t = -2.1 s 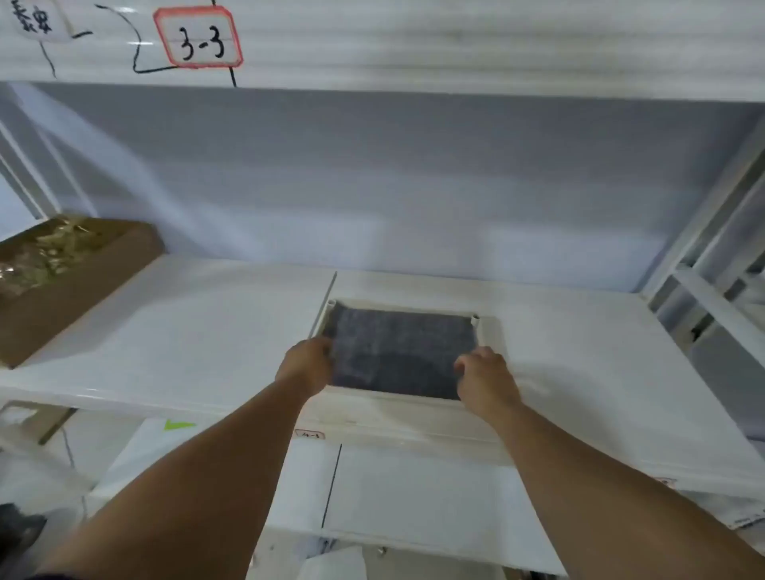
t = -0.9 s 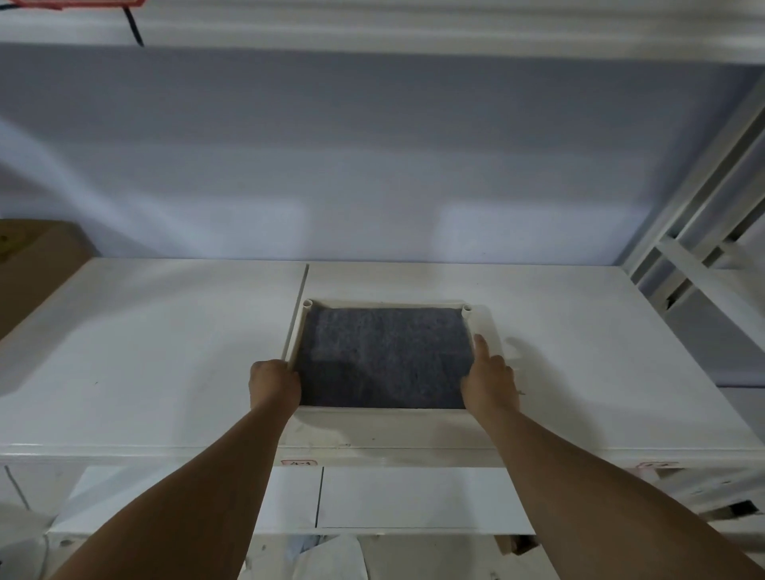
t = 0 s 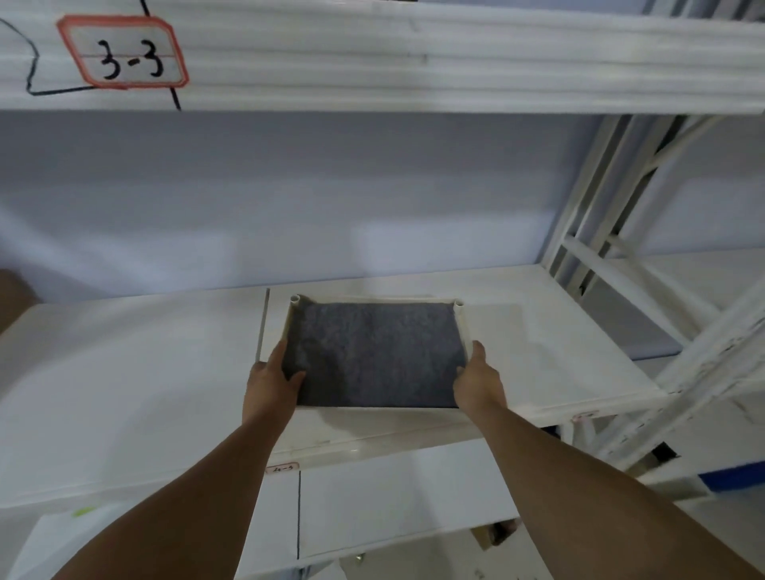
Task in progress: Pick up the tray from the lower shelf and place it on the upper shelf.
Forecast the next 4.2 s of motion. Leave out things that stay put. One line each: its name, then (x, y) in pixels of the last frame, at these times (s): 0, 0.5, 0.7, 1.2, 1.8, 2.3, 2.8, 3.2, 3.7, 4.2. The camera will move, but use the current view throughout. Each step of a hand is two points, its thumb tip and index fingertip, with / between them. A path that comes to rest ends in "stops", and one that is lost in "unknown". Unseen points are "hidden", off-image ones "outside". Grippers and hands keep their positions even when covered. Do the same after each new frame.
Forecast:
white tray with gray liner: (377, 353) (482, 395) (553, 435) outside outside outside outside outside hidden hidden
left hand: (304, 369)/(292, 332) (404, 386)/(387, 351) (468, 408)/(448, 365) (683, 502)/(650, 433) outside outside outside outside outside outside
right hand: (468, 368)/(479, 338) (562, 436)/(603, 422) (643, 501)/(700, 496) outside unknown

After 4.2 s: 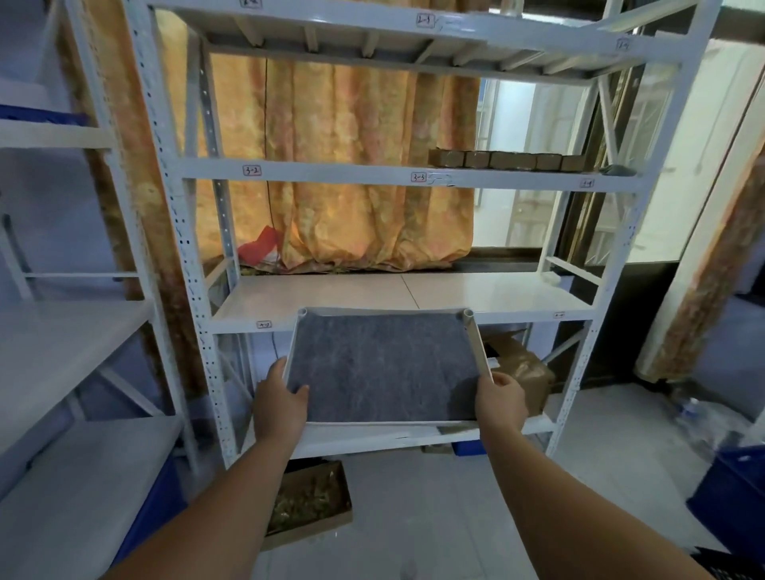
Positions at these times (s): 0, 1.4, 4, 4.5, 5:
white tray with gray liner: (385, 366) (372, 186) (370, 151) stops
left hand: (304, 382)/(285, 356) (315, 196)/(303, 178) (322, 157)/(323, 157) (325, 156)/(325, 155) (329, 154)/(326, 153)
right hand: (485, 377)/(484, 373) (433, 201)/(438, 193) (414, 157)/(414, 155) stops

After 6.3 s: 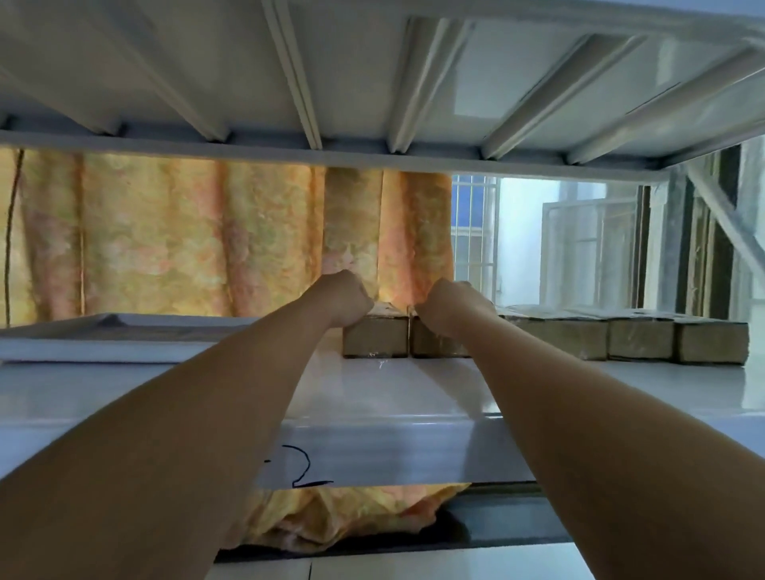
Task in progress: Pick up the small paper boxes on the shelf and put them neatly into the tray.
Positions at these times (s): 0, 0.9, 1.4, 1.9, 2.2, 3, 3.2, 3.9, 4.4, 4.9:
small brown paper box: (375, 332) (380, 337) (367, 334) (364, 333) (351, 324) (300, 274) (247, 273) (101, 314) (117, 320) (124, 322)
small brown paper box: (440, 335) (439, 336) (435, 339) (432, 337) (419, 332) (362, 272) (306, 271) (139, 302) (162, 318) (161, 322)
left hand: (367, 300)/(362, 311) (419, 309)/(379, 323) (402, 313)/(363, 303) (398, 322)/(366, 317) (390, 316)/(355, 304) (333, 261)/(309, 251) (277, 259)/(239, 263) (113, 289)/(71, 307) (122, 307)/(86, 313) (96, 338)/(102, 299)
right hand: (429, 303)/(433, 305) (422, 309)/(429, 314) (385, 323)/(411, 316) (390, 318)/(407, 315) (391, 313)/(404, 316) (323, 245)/(359, 248) (265, 244)/(304, 250) (102, 274)/(143, 278) (123, 291)/(162, 297) (111, 295)/(161, 310)

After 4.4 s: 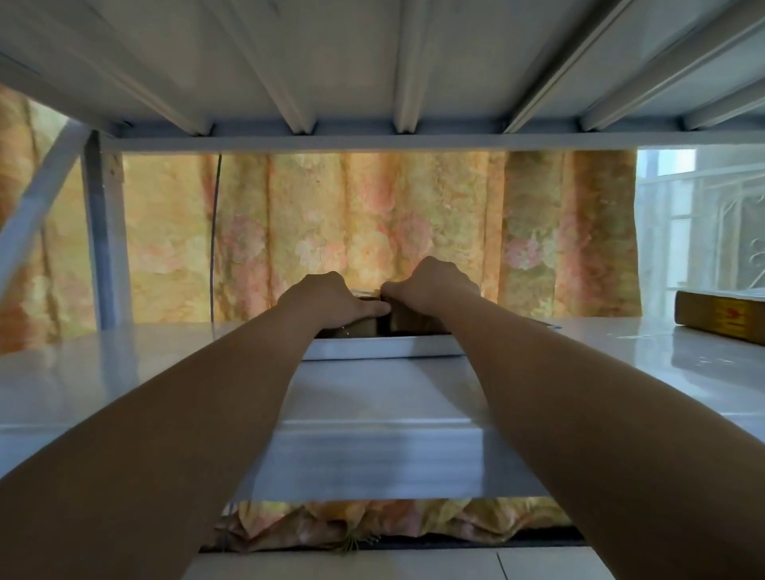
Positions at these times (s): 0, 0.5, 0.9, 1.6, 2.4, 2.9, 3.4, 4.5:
small brown paper box: (349, 317) (346, 318) (349, 316) (349, 319) (323, 309) stops
small brown paper box: (420, 313) (414, 317) (413, 316) (415, 318) (395, 312) stops
small brown paper box: (722, 316) (722, 316) (722, 316) (722, 316) (722, 316) (722, 316) (722, 316) (689, 323)
left hand: (392, 304)/(343, 311) (365, 335)/(345, 297) (381, 321)/(349, 294) (375, 338)/(344, 308) (511, 262)/(521, 260) outside/(743, 288) outside outside
right hand: (384, 288)/(413, 293) (369, 292)/(410, 305) (370, 293)/(405, 306) (397, 292)/(402, 309) (516, 253)/(533, 258) outside outside outside

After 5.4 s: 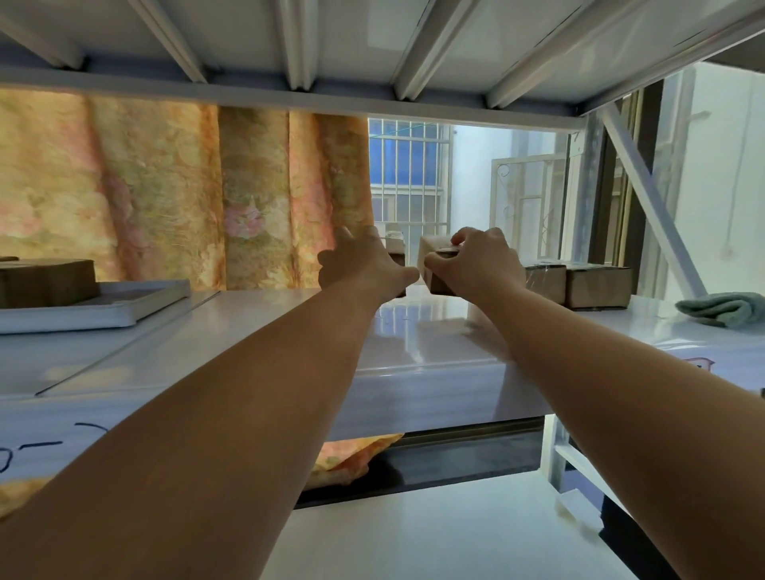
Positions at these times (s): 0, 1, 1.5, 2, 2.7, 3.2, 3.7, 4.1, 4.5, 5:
small brown paper box: (379, 265) (149, 215) (113, 238) (127, 255) (115, 283) (128, 279) stops
small brown paper box: (449, 265) (195, 222) (106, 230) (130, 220) (98, 223) (40, 226) (18, 232) outside outside outside
left hand: (415, 270)/(372, 237) (174, 227)/(123, 188) (87, 229)/(73, 228) (110, 246)/(89, 247) (109, 282)/(68, 278) (49, 285)/(55, 246) (49, 256)/(53, 218) outside outside outside
right hand: (430, 255)/(454, 244) (174, 195)/(223, 193) (93, 207)/(160, 205) (126, 199)/(179, 198) (97, 203)/(152, 208) (33, 200)/(102, 208) outside/(93, 205) outside outside outside

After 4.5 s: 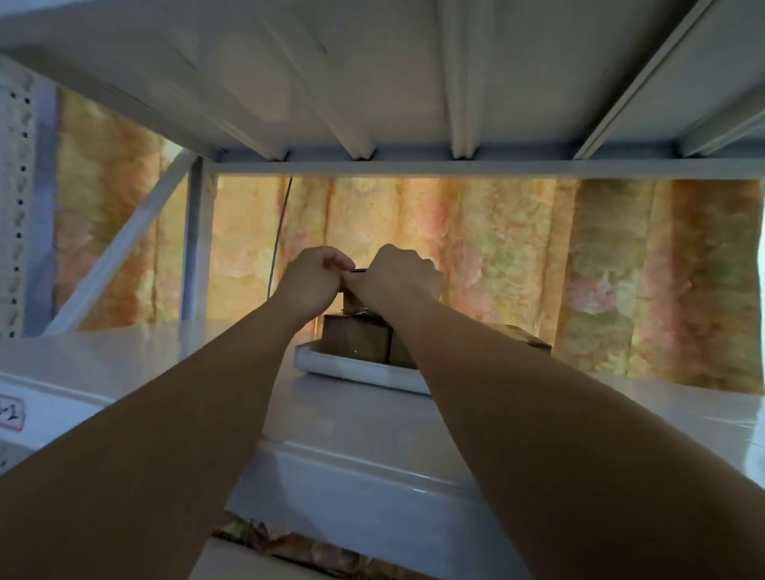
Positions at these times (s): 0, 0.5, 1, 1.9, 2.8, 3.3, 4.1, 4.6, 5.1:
left hand: (332, 274)/(356, 273) (324, 275)/(345, 272) (337, 279)/(342, 272) (681, 255)/(635, 278) outside outside outside outside outside
right hand: (345, 266)/(378, 274) (339, 267)/(376, 273) (342, 288)/(372, 278) (647, 286)/(638, 276) outside outside outside outside outside

